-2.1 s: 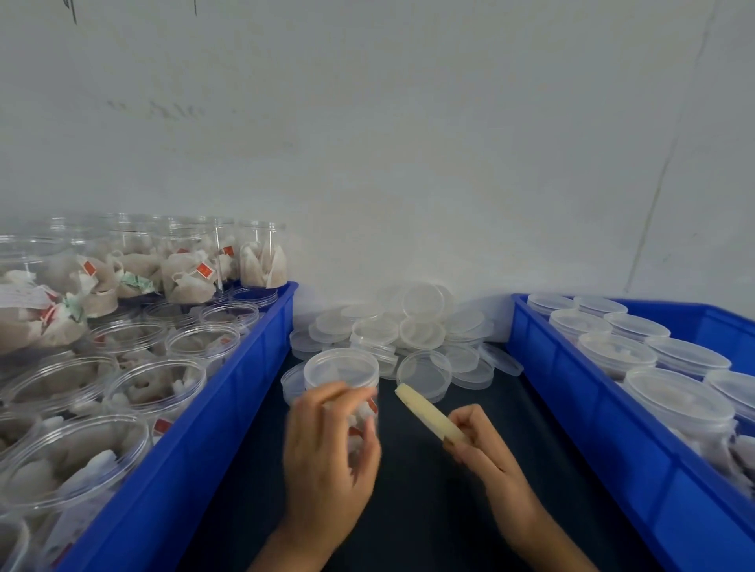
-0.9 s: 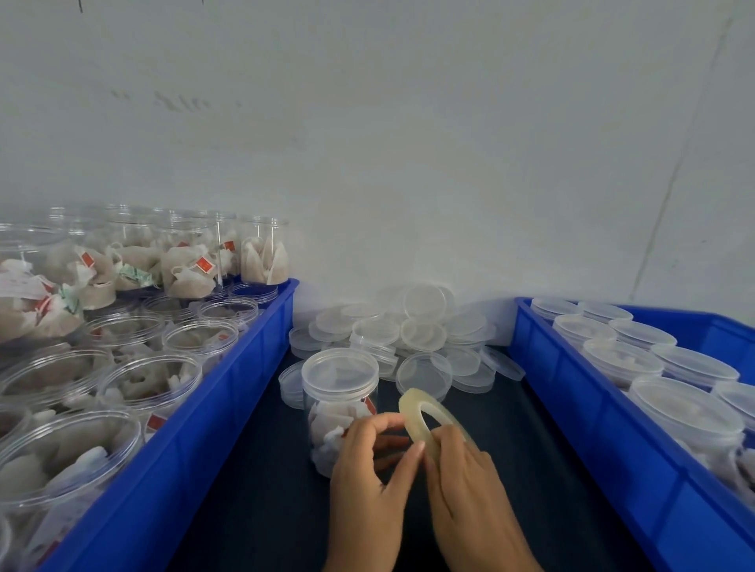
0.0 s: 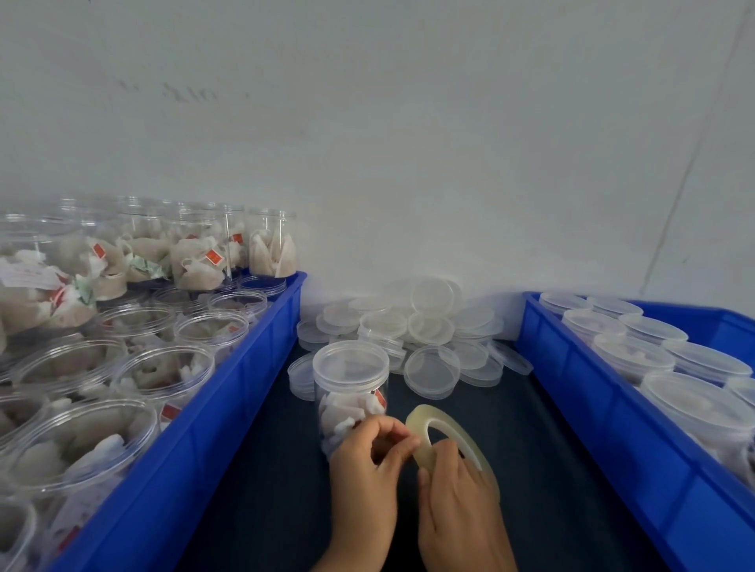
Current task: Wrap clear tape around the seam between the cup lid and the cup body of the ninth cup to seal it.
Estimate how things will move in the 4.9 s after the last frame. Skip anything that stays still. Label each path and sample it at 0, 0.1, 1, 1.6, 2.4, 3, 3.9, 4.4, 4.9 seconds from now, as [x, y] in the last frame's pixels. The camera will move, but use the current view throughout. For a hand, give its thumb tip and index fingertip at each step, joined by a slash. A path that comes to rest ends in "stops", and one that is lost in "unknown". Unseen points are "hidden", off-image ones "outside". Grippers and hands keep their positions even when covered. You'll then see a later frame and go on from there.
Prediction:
clear lidded plastic cup of tea bags: [350, 402] [350, 402] [350, 402] [350, 402] [350, 402] [371, 418] [396, 446] stops
roll of clear yellowish tape: [453, 454] [455, 456] [455, 451] [464, 459] [480, 428] [477, 410] [451, 369] [447, 367] hidden
left hand: [417, 440]/[417, 440] [416, 439]/[415, 439] [421, 438]/[421, 390] [427, 429]/[407, 431] [420, 419]/[395, 400] [405, 416]/[345, 348] [431, 429]/[393, 361] [416, 390]/[410, 373] [411, 380]/[412, 371]
right hand: [414, 448]/[415, 427] [415, 450]/[417, 427] [421, 456]/[420, 400] [418, 452]/[431, 447] [444, 435]/[447, 467] [468, 414]/[457, 431] [418, 374]/[426, 412] [414, 373]/[412, 403] [414, 369]/[422, 408]

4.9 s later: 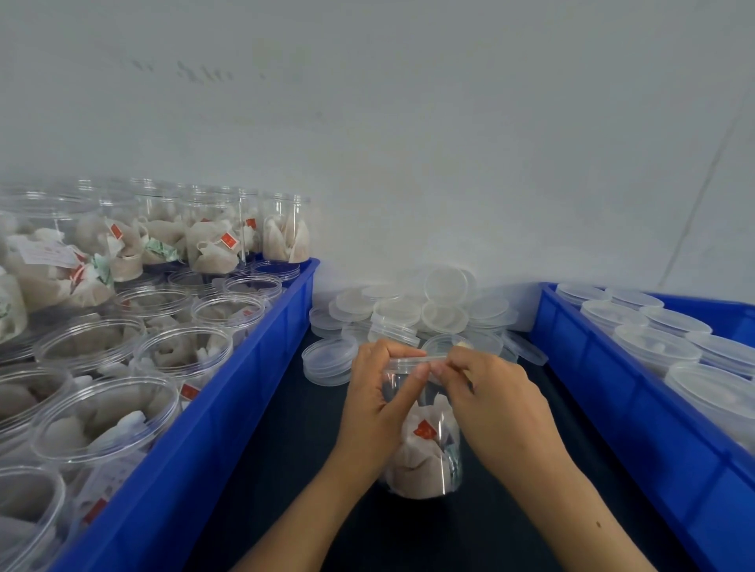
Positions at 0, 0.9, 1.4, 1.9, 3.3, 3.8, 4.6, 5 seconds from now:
clear lidded plastic cup of tea bags: [421, 428] [420, 426] [418, 418] [411, 426] [410, 431] [412, 420] [396, 422] [402, 429]
roll of clear yellowish tape: hidden hidden hidden [464, 381] [468, 406] [464, 388] [468, 420] [474, 425]
left hand: [433, 365]/[433, 355] [431, 367]/[427, 365] [404, 350]/[396, 344] [441, 380]/[406, 352] [432, 393]/[416, 358] [426, 367]/[397, 328] [436, 388]/[396, 345] [430, 386]/[409, 357]
right hand: [436, 354]/[444, 393] [463, 361]/[456, 380] [450, 358]/[420, 340] [453, 374]/[450, 332] [446, 381]/[429, 340] [436, 377]/[421, 350] [445, 381]/[425, 345] [448, 381]/[426, 348]

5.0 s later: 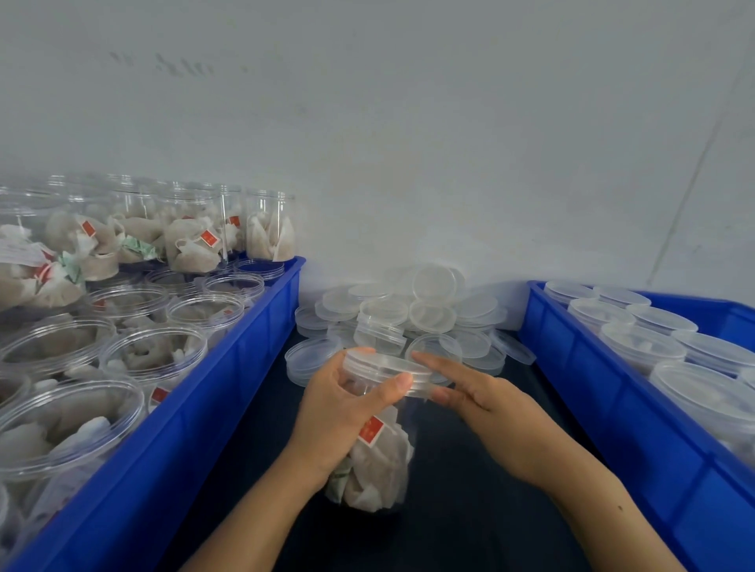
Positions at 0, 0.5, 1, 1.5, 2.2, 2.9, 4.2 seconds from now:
roll of clear yellowish tape: [456, 427] [464, 434] [472, 440] [432, 404] [427, 387] hidden [449, 398]
left hand: [409, 387]/[390, 357] [422, 394]/[403, 363] [392, 369]/[381, 361] [432, 387]/[372, 361] [408, 390]/[369, 353] [408, 402]/[404, 366] [428, 386]/[371, 339]
right hand: [430, 382]/[406, 348] [434, 385]/[409, 353] [426, 380]/[409, 340] [425, 376]/[409, 332] [427, 382]/[418, 331] [444, 394]/[420, 343] [423, 376]/[412, 345]

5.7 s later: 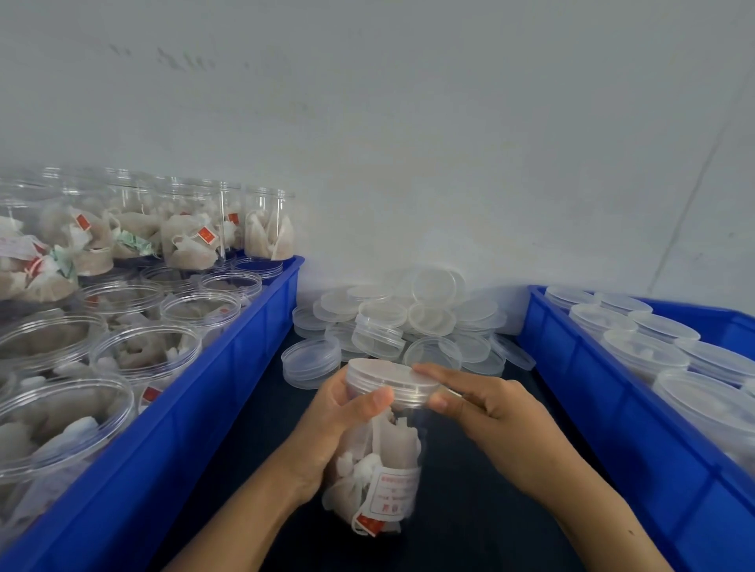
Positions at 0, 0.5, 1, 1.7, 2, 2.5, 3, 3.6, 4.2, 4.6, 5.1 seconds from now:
clear lidded plastic cup of tea bags: [381, 447] [379, 440] [365, 440] [363, 437] [365, 444] [368, 452] [370, 449] [368, 440] [357, 442] [359, 443] [375, 451]
roll of clear yellowish tape: [453, 395] [443, 402] [437, 392] [429, 402] [433, 396] [454, 403] [450, 422] [425, 416] [430, 399] hidden hidden
left hand: [403, 406]/[398, 371] [419, 375]/[365, 334] [403, 387]/[361, 345] [412, 406]/[376, 350] [390, 406]/[386, 366] [382, 403]/[382, 372] [377, 413]/[377, 367] [414, 401]/[379, 338] [380, 394]/[371, 353] [384, 396]/[377, 355] [441, 420]/[395, 351]
right hand: [435, 397]/[407, 357] [409, 382]/[404, 349] [424, 388]/[433, 392] [426, 391]/[435, 385] [442, 389]/[454, 395] [421, 394]/[397, 363] [423, 389]/[404, 346] [413, 386]/[409, 339] [414, 377]/[416, 388] [418, 378]/[411, 383] [425, 380]/[417, 389]

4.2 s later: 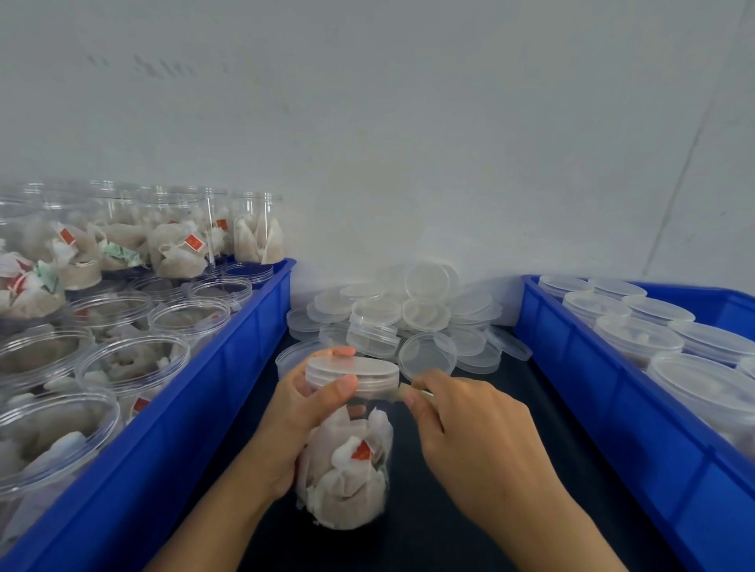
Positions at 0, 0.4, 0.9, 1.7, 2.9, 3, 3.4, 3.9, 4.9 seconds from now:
clear lidded plastic cup of tea bags: [348, 442] [350, 443] [366, 451] [369, 430] [372, 436] stops
roll of clear yellowish tape: [420, 395] hidden hidden [441, 399] [437, 386] [435, 387] [438, 381] [483, 374] [478, 373]
left hand: [366, 393]/[361, 352] [370, 396]/[368, 354] [429, 417]/[385, 349] [435, 393]/[388, 340] [430, 386]/[391, 340] [431, 389]/[389, 342] [433, 388]/[393, 342] [430, 389]/[391, 342] [437, 394]/[397, 341]
right hand: [402, 375]/[406, 386] [406, 375]/[401, 381] [413, 377]/[408, 386] [426, 386]/[423, 390] [431, 379]/[445, 415] [424, 389]/[444, 416] [431, 390]/[448, 417] [425, 394]/[440, 385] [425, 367]/[437, 363]

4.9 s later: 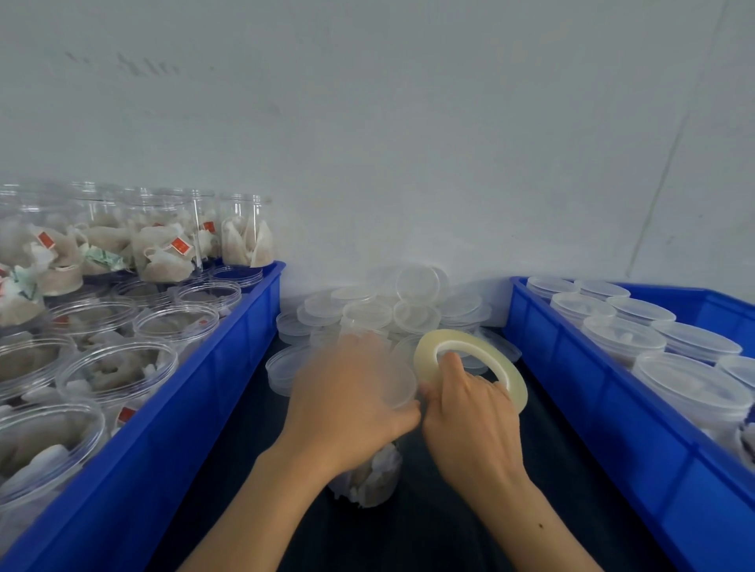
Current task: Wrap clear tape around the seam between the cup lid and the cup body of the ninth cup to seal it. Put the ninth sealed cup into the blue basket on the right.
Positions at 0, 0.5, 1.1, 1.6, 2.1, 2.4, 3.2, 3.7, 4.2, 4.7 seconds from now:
clear lidded plastic cup of tea bags: [367, 442] [369, 442] [368, 440] [368, 440] [384, 445] [383, 445] [384, 440] [378, 431] [382, 435] [399, 434]
roll of clear yellowish tape: [471, 375] [465, 371] [461, 369] [457, 369] [457, 317] [449, 355] [478, 423] [482, 429] stops
left hand: [431, 397]/[390, 344] [428, 401]/[389, 343] [427, 390]/[386, 343] [427, 390]/[387, 343] [440, 411]/[404, 344] [438, 413]/[404, 355] [458, 438]/[404, 329] [424, 423]/[373, 362] [422, 449]/[379, 364] [420, 483]/[402, 367]
right hand: [418, 370]/[430, 365] [422, 362]/[433, 368] [421, 354]/[435, 356] [423, 359]/[430, 360] [451, 314]/[461, 336] [447, 349]/[460, 382] [426, 433]/[439, 419] [410, 409]/[403, 367] [413, 404]/[407, 364] [369, 442]/[426, 337]

